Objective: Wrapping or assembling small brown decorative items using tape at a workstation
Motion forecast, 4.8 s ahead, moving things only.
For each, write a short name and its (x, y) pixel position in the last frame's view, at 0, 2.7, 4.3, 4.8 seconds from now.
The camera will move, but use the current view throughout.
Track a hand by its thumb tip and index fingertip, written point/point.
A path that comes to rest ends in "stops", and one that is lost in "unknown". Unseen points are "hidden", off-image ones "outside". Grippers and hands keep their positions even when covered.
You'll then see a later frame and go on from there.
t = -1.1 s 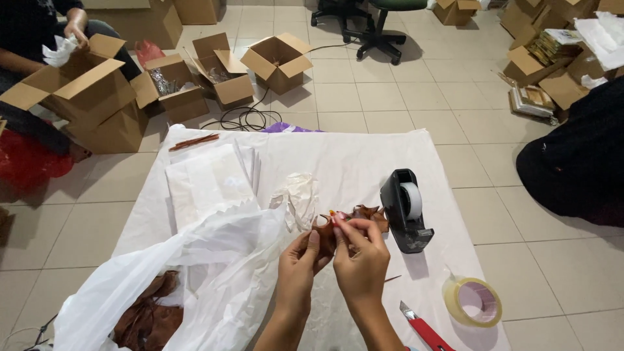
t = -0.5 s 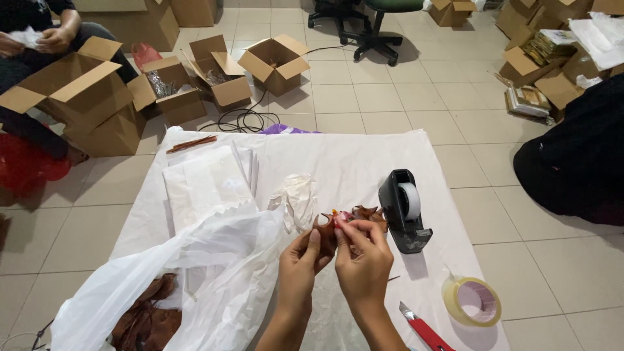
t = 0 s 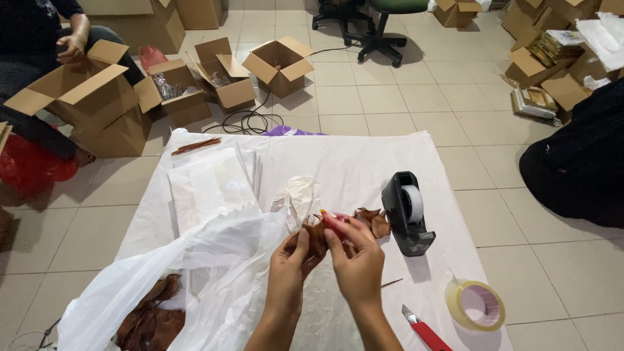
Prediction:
brown wooden manta ray figure: (315, 239) (302, 258) hidden hidden
small red patterned cloth: (330, 220) (314, 236) (288, 233) (283, 234)
left hand: (305, 230)/(318, 230) (212, 304)/(209, 276) unknown
right hand: (327, 231)/(327, 215) (318, 243)/(309, 226) (268, 278)/(294, 227) (263, 281)/(285, 234)

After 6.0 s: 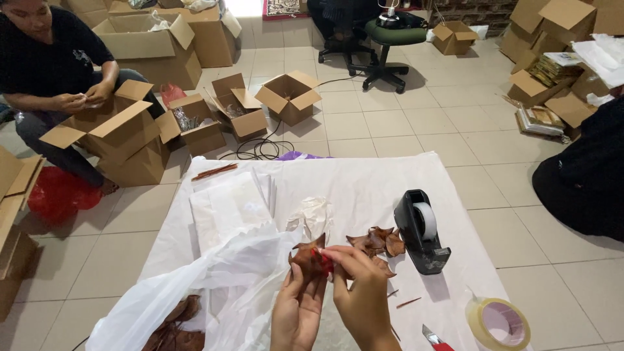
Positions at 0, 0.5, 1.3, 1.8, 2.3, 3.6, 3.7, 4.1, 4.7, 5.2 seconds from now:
brown wooden manta ray figure: (308, 258) (299, 272) (302, 274) (309, 277) (299, 281) (313, 276) (311, 275) (317, 280) (320, 273) (318, 278)
small red patterned cloth: (325, 259) (311, 258) (317, 260) (324, 258) (310, 272) (313, 284) (317, 279) (337, 262) (308, 285) (339, 261)
left hand: (294, 265)/(307, 253) (294, 266)/(302, 262) (304, 271)/(311, 261) (311, 275)/(319, 265) (302, 274)/(313, 264) (308, 274)/(320, 270) (311, 275)/(324, 266) (317, 277)/(327, 263) (310, 278)/(316, 274) (311, 274)/(327, 265)
right hand: (337, 264)/(323, 248) (315, 278)/(309, 255) (320, 275)/(316, 260) (330, 277)/(322, 259) (320, 289)/(309, 273) (330, 300)/(314, 286) (333, 295)/(319, 279) (344, 284)/(334, 263) (330, 300)/(313, 294) (343, 284)/(335, 272)

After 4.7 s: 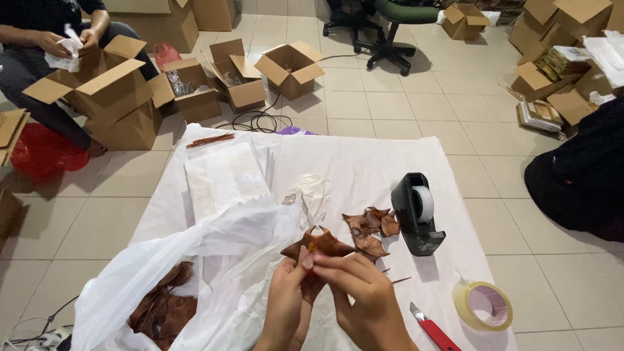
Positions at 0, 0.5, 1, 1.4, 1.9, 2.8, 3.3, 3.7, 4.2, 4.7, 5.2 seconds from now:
brown wooden manta ray figure: (318, 248) (317, 253) (319, 247) (319, 246) (315, 243) (323, 234) (314, 239) (322, 257) (312, 257) (313, 258) (318, 259)
small red patterned cloth: (308, 258) (341, 237) (308, 255) (339, 233) (316, 250) (334, 259) (354, 239) (333, 240) (319, 237) (320, 236) (324, 234)
left hand: (308, 252)/(314, 249) (310, 248)/(326, 240) (312, 256)/(315, 250) (323, 254)/(332, 239) (311, 253)/(318, 243) (319, 250)/(322, 245) (299, 241)/(309, 243) (312, 248)/(321, 255) (303, 247)/(313, 260) (302, 249)/(310, 263) (310, 252)/(315, 261)
right hand: (329, 275)/(313, 268) (343, 260)/(336, 247) (326, 272)/(313, 270) (343, 253)/(336, 245) (327, 268)/(315, 262) (330, 256)/(337, 257) (345, 244)/(350, 241) (340, 252)/(336, 235) (326, 266)/(315, 241) (324, 268)/(316, 237) (331, 268)/(321, 234)

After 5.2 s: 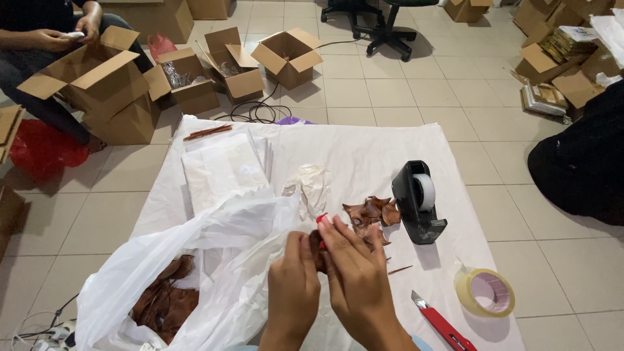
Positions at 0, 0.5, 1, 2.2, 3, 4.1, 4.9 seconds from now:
brown wooden manta ray figure: (317, 250) (333, 257) (338, 255) (323, 253) (312, 244) (316, 245) (322, 245)
small red patterned cloth: (322, 224) (343, 234) (357, 235) (324, 232) (318, 229) (322, 227) (325, 226)
left hand: (308, 243)/(314, 252) (319, 250)/(326, 251) (321, 250)/(327, 253) (311, 244)/(315, 252) (300, 238)/(306, 249) (302, 238)/(308, 252) (311, 243)/(316, 253)
right hand: (330, 258)/(319, 225) (346, 237)/(333, 232) (352, 230)/(346, 220) (343, 261)/(324, 225) (323, 256)/(316, 223) (321, 259)/(320, 222) (325, 260)/(324, 221)

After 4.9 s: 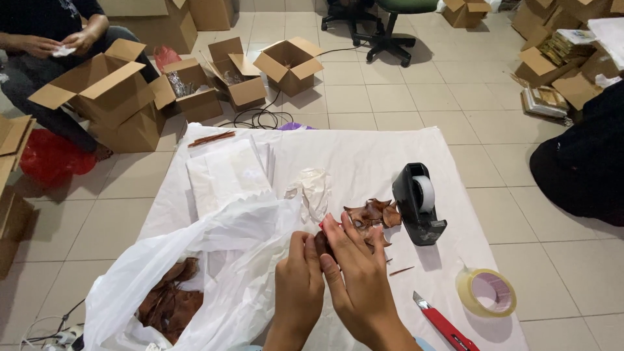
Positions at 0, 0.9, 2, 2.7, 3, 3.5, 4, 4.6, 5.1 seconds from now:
brown wooden manta ray figure: (322, 245) (317, 245) (309, 242) (320, 248) (310, 241) (283, 234) (294, 227) (302, 243) (304, 236)
small red patterned cloth: (324, 225) (322, 224) (314, 229) (334, 225) (340, 245) (362, 225) (371, 217) (316, 221) (308, 220)
left hand: (311, 243)/(316, 252) (303, 241)/(310, 252) (292, 239)/(300, 246) (305, 243)/(311, 248) (320, 241)/(317, 233) (272, 226)/(287, 227) (302, 237)/(278, 218) (316, 245)/(311, 221) (308, 237)/(296, 215)
right hand: (325, 258)/(323, 221) (321, 259)/(321, 221) (320, 262)/(312, 227) (333, 242)/(325, 220) (335, 243)/(332, 235) (363, 225)/(363, 206) (376, 225)/(380, 197) (331, 247)/(315, 219) (324, 249)/(309, 217)

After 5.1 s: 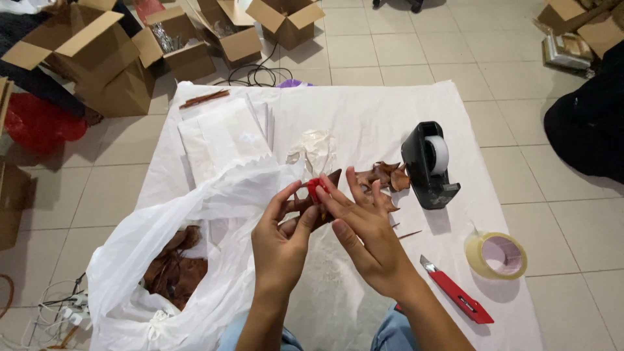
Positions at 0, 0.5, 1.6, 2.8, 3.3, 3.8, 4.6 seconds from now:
brown wooden manta ray figure: (310, 207) (315, 202) (314, 199) (322, 210) (333, 213) (334, 225) (332, 206)
small red patterned cloth: (315, 190) (331, 181) (318, 182) (352, 204) (337, 202) (330, 199) (310, 216)
left hand: (314, 208)/(301, 183) (316, 207)/(303, 185) (315, 213)/(305, 183) (309, 198)/(322, 195) (329, 202)/(345, 203) (330, 203)/(343, 203) (310, 196)/(315, 210)
right hand: (334, 222)/(316, 187) (336, 215)/(332, 175) (327, 226)/(318, 186) (349, 209)/(348, 205) (341, 215)/(332, 207) (340, 212)/(333, 204) (337, 214)/(358, 236)

